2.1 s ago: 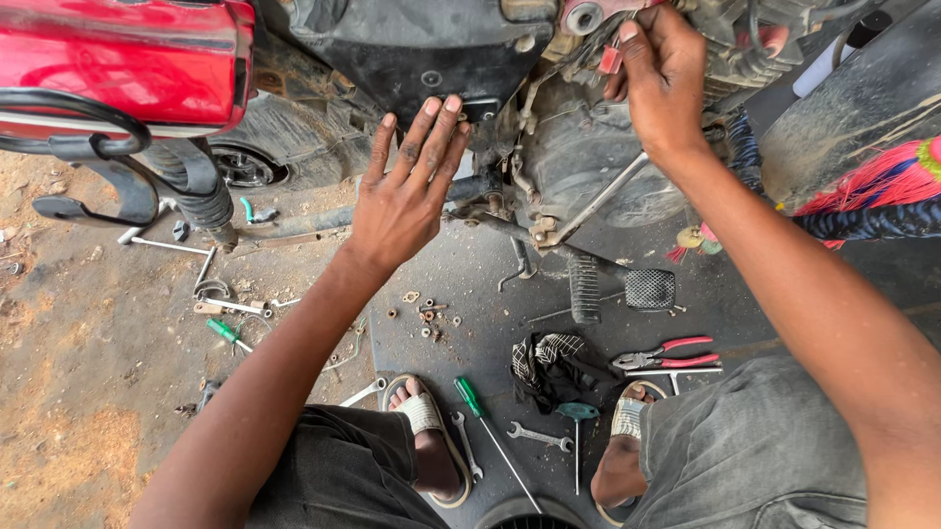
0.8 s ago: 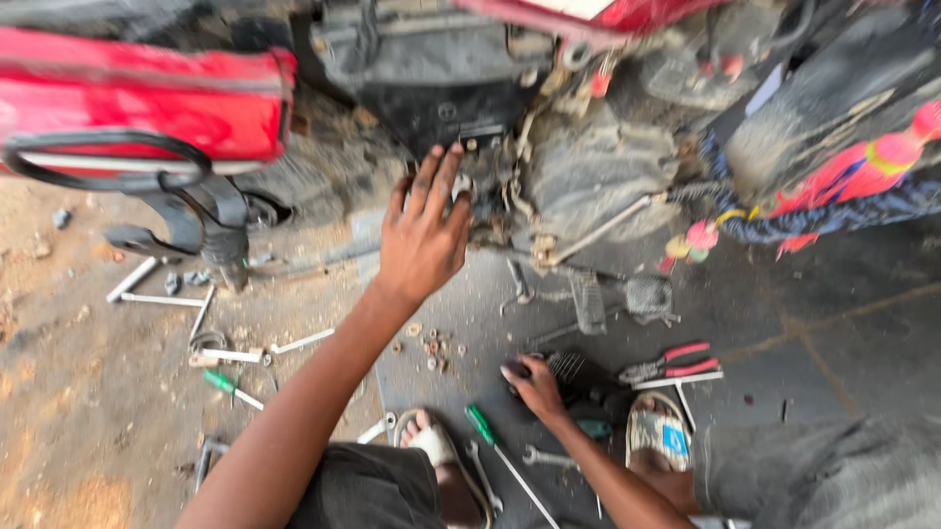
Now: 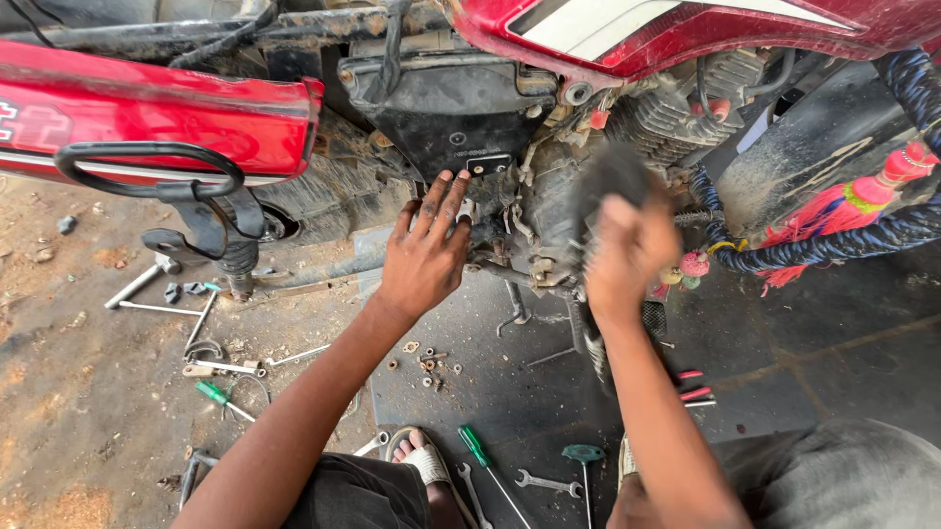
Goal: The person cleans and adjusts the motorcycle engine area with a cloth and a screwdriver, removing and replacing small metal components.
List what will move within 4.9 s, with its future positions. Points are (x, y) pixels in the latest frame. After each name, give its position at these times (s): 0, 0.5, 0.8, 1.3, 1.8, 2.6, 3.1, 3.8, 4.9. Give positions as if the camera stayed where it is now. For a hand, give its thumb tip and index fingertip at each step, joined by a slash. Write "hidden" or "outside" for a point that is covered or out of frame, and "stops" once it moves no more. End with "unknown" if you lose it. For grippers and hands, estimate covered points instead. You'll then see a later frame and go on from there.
black cloth with white pattern: (606, 220) (529, 187) (536, 171) (545, 182) (530, 204) (581, 215) (553, 215) (535, 212) (577, 236)
left hand: (463, 240)/(455, 233) (474, 234)/(471, 220) (494, 234)/(497, 209) (496, 235)/(501, 217) (497, 230)/(497, 216) (489, 236)/(490, 218) (491, 235)/(492, 219) (492, 242)/(498, 211) (492, 233)/(489, 220)
right hand: (622, 210)/(620, 196) (520, 133)/(530, 109) (515, 140)/(523, 121) (544, 135)/(546, 119) (553, 134)/(554, 101) (598, 133)/(596, 100) (548, 124)/(542, 92) (519, 115)/(510, 81) (548, 141)/(540, 89)

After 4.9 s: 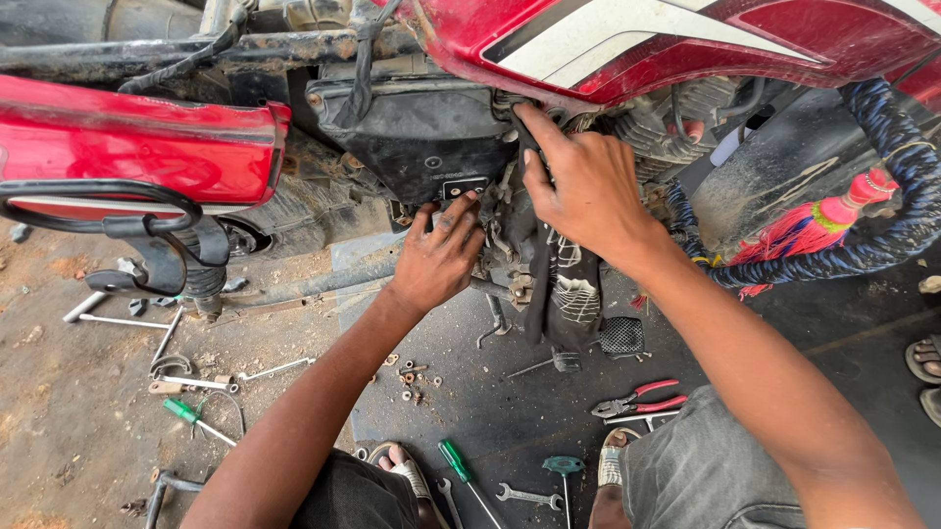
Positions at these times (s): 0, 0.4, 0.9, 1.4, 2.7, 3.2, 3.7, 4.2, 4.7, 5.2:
black cloth with white pattern: (560, 257) (521, 243) (548, 220) (504, 222) (511, 231) (517, 218) (505, 229) (500, 215) (453, 209) (461, 207)
left hand: (475, 243)/(473, 230) (469, 245)/(471, 234) (473, 246)/(471, 236) (461, 266)/(467, 251) (500, 271)/(490, 253) (506, 263)/(499, 245) (497, 259)/(485, 235) (481, 234)/(484, 243) (368, 203)/(388, 206) (427, 216)/(392, 176)
right hand: (531, 155)/(523, 102) (523, 161)/(508, 105) (569, 168)/(579, 130) (516, 228)/(529, 163) (508, 171)/(513, 165) (524, 160)/(531, 128) (516, 168)/(523, 134) (519, 167)/(514, 148) (522, 151)/(513, 143) (521, 149)/(514, 146)

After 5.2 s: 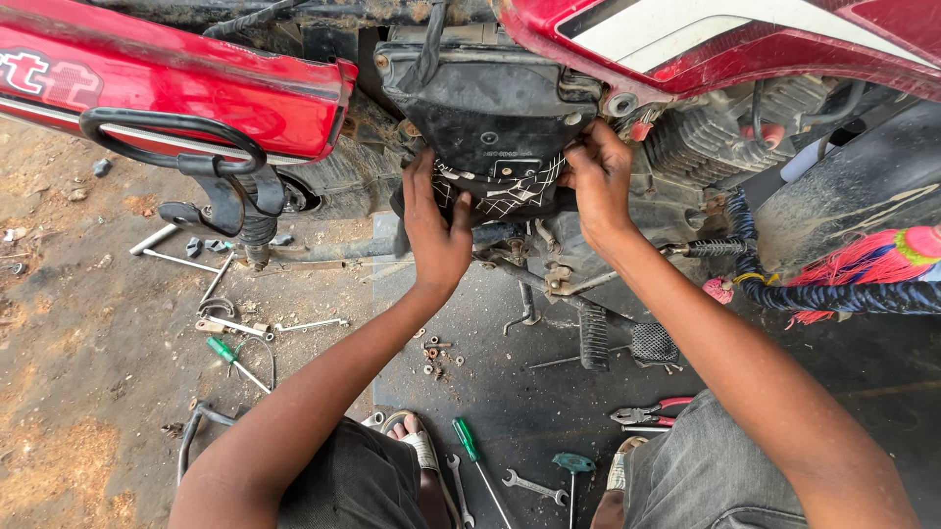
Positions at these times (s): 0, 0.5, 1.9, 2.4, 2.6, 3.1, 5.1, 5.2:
black cloth with white pattern: (497, 191) (474, 197) (517, 204) (542, 244) (527, 253) (527, 234) (557, 254) (551, 249)
left hand: (461, 196)/(431, 151) (412, 145)/(407, 139) (459, 193)/(474, 191) (511, 247)/(524, 233) (511, 258)/(524, 243) (504, 193)/(541, 150) (586, 141)/(583, 134) (572, 133)/(595, 111)
right hand: (567, 139)/(560, 134) (567, 144)/(548, 134) (563, 147)/(582, 143) (570, 155)/(576, 126) (547, 197)/(571, 124) (573, 175)/(562, 120) (480, 507)/(490, 491) (481, 499)/(487, 487)

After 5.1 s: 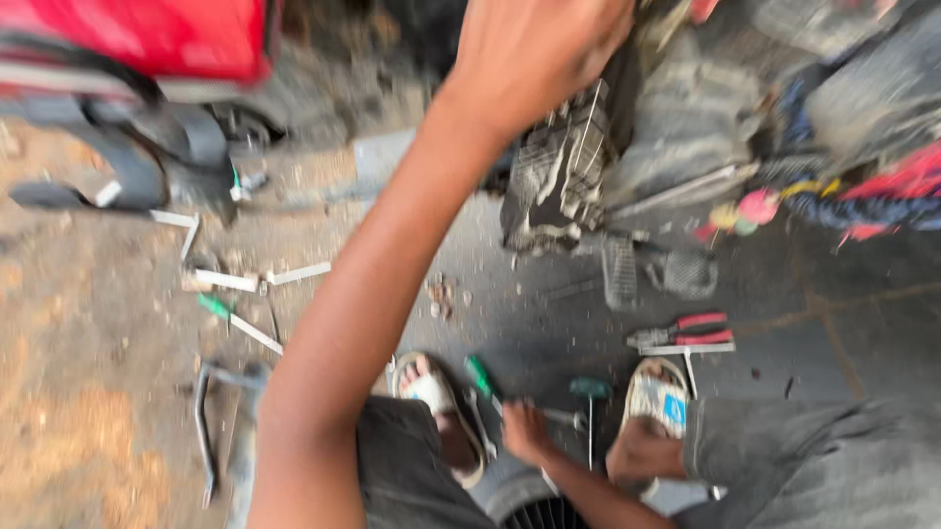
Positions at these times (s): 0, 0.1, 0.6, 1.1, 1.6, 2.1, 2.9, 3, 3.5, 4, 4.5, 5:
black cloth with white pattern: (559, 169) (553, 164) (549, 148) (547, 148) (545, 148) (510, 258) (510, 258) (510, 258) (510, 258) (511, 255) (515, 255) (586, 213)
long green-handled screwdriver: (507, 414) (501, 416) (600, 372) (805, 332) (766, 311) (766, 300) (745, 289) (758, 269) (725, 308) (722, 298) (732, 278) (861, 340)
left hand: (612, 14)/(608, 3) (597, 1)/outside outside outside outside outside (478, 308)/(472, 278) (481, 296)/(470, 273) (504, 295)/(492, 291) (498, 294)/(488, 276) (490, 260)/(491, 254) (554, 156)/(580, 155)
right hand: (498, 429)/(505, 414) (498, 422)/(503, 410) (493, 339)/(482, 333) (775, 279)/(779, 273) (728, 252)/(740, 247) (726, 225)/(739, 208) (633, 265)/(630, 255) (636, 261)/(634, 248) (666, 271)/(674, 256) (665, 269)/(673, 256) (658, 251)/(663, 238) (804, 296)/(821, 286)

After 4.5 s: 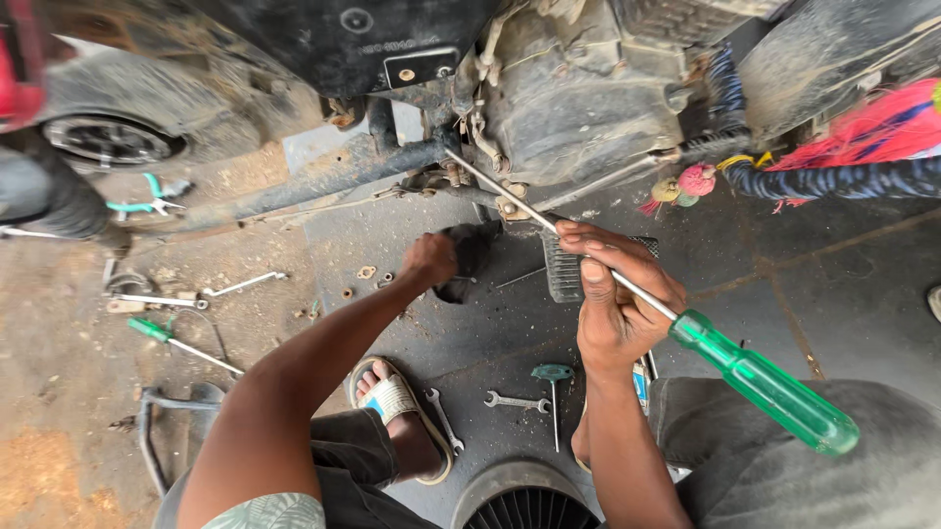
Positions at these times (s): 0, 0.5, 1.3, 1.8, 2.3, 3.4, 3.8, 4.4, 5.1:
black cloth with white pattern: (468, 254) (496, 209) (467, 120) stops
long green-handled screwdriver: (654, 303) (784, 364) (649, 341) (632, 352) (655, 344) (361, 305) (426, 269) (482, 253) (609, 237)
left hand: (445, 259)/(446, 252) (477, 156)/(503, 153) outside (528, 139)/(583, 92) (581, 112)/(573, 72) (376, 20)/outside (421, 40)/outside outside outside
right hand: (585, 264)/(591, 247) (734, 321)/(754, 305) (589, 248)/(599, 219) (548, 223)/(547, 206) outside outside/(287, 527) (365, 467)/(370, 443) (494, 423)/(482, 377) (778, 412)/(717, 336)

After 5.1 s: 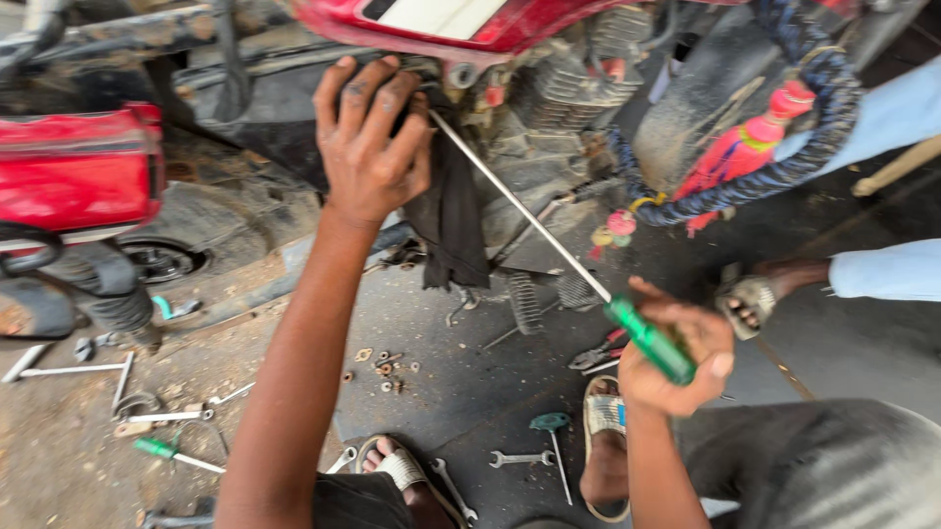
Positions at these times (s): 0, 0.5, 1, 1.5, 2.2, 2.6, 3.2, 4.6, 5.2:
long green-handled screwdriver: (570, 260) (645, 210) (666, 160) (367, 312) (451, 304) (506, 302) (682, 220) (577, 292) (571, 235)
left hand: (416, 121)/(419, 102) (412, 134)/(416, 94) (415, 127)/(409, 93) (426, 125)/(421, 95) (419, 124)/(424, 96) (428, 122)/(421, 97) (427, 112)/(416, 92) (414, 115)/(410, 87) (413, 100)/(401, 94)
right hand: (720, 364)/(666, 320) (892, 274)/(809, 248) (825, 274)/(819, 244) (274, 523)/(233, 506) (442, 489)/(418, 450) (581, 498)/(523, 440) outside/(888, 286) (734, 470)/(629, 392) (698, 423)/(588, 395)

